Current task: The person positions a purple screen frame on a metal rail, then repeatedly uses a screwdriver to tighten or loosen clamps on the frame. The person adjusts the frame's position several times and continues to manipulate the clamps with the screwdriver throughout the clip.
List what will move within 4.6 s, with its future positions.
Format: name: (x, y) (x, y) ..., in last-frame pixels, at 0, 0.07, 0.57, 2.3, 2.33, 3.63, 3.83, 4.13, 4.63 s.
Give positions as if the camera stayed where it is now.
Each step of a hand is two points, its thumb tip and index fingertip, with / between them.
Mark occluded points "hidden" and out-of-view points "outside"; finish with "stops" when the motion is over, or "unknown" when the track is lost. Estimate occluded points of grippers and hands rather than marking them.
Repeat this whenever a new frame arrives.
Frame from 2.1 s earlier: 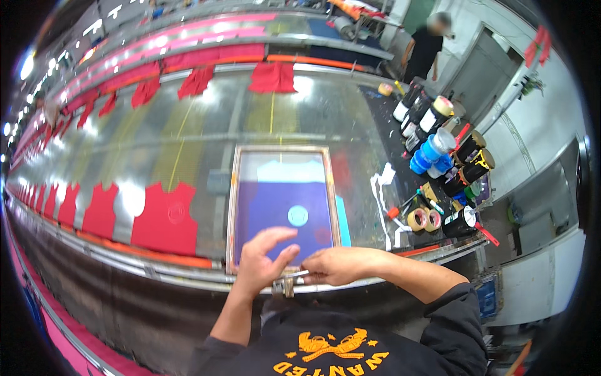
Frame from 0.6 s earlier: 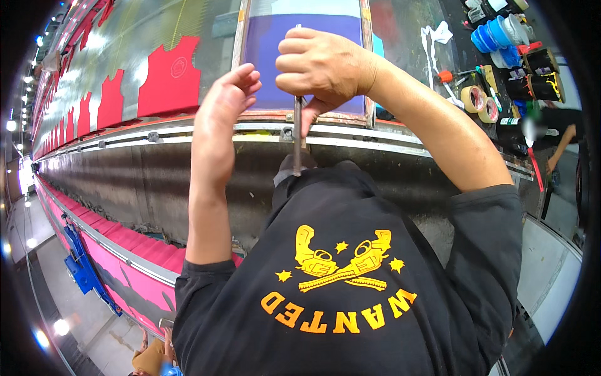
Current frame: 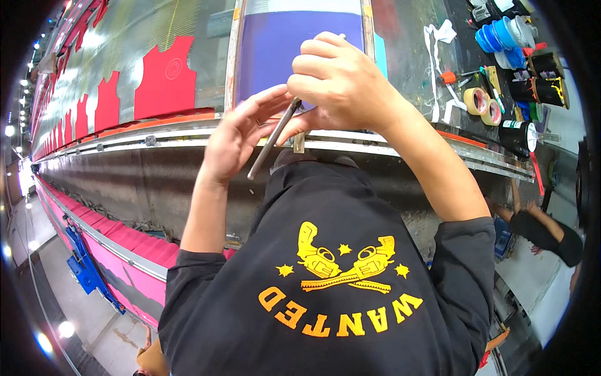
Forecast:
purple screen printing frame: (296, 45) (296, 45) (296, 45) (296, 45) (296, 45) (296, 45) (300, 57) (301, 59) (305, 73)
metal T-handle socket wrench: (294, 105) (288, 106) (282, 82) (300, 92) (291, 93) (431, 65) stops
left hand: (279, 120)/(289, 87) (275, 118)/(283, 92) (291, 108)/(295, 97) (313, 32)/(315, 41) (299, 33)/(305, 40) (224, 85)/(219, 85) (243, 83)/(230, 76) (241, 83)/(229, 77) (230, 79)/(220, 77)
right hand: (290, 125)/(303, 95) (288, 121)/(297, 93) (268, 98)/(292, 66) (287, 111)/(292, 115) (280, 112)/(287, 115) (413, 83)/(416, 95) (360, 81)/(383, 73) (367, 82)/(381, 73) (364, 76)/(376, 66)

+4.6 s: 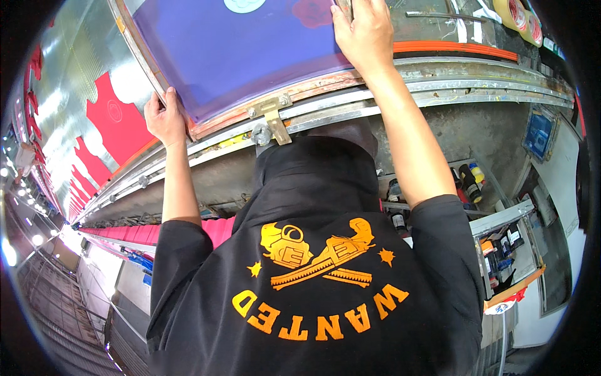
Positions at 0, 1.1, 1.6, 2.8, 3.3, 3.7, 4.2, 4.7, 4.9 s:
purple screen printing frame: (246, 38) (213, 32) (204, 25) (190, 17) (119, 9) hidden hidden hidden outside
left hand: (170, 88)/(160, 91) (163, 81)/(154, 80) (164, 82)/(158, 80) (162, 82)/(153, 80) (69, 108)/(84, 96) unknown
right hand: (338, 4)/outside outside outside outside outside unknown

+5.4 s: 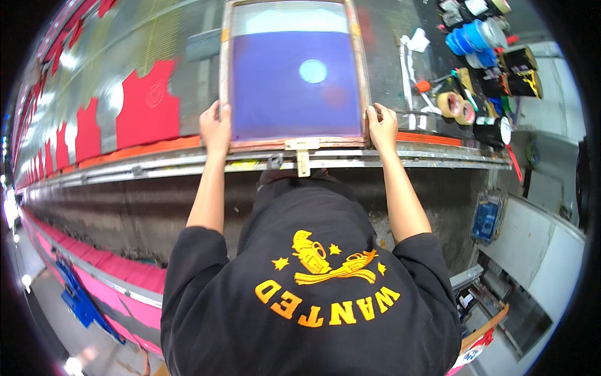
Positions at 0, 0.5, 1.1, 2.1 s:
metal T-handle socket wrench: (406, 83) (405, 81) (448, 97) (344, 137)
left hand: (226, 107)/(217, 103) (269, 131)/(267, 123) (277, 153)/(274, 144) (240, 116)/(230, 110)
right hand: (371, 108)/(378, 103) (401, 101)/(408, 100) (490, 126)/(468, 111) (375, 113)/(381, 115)

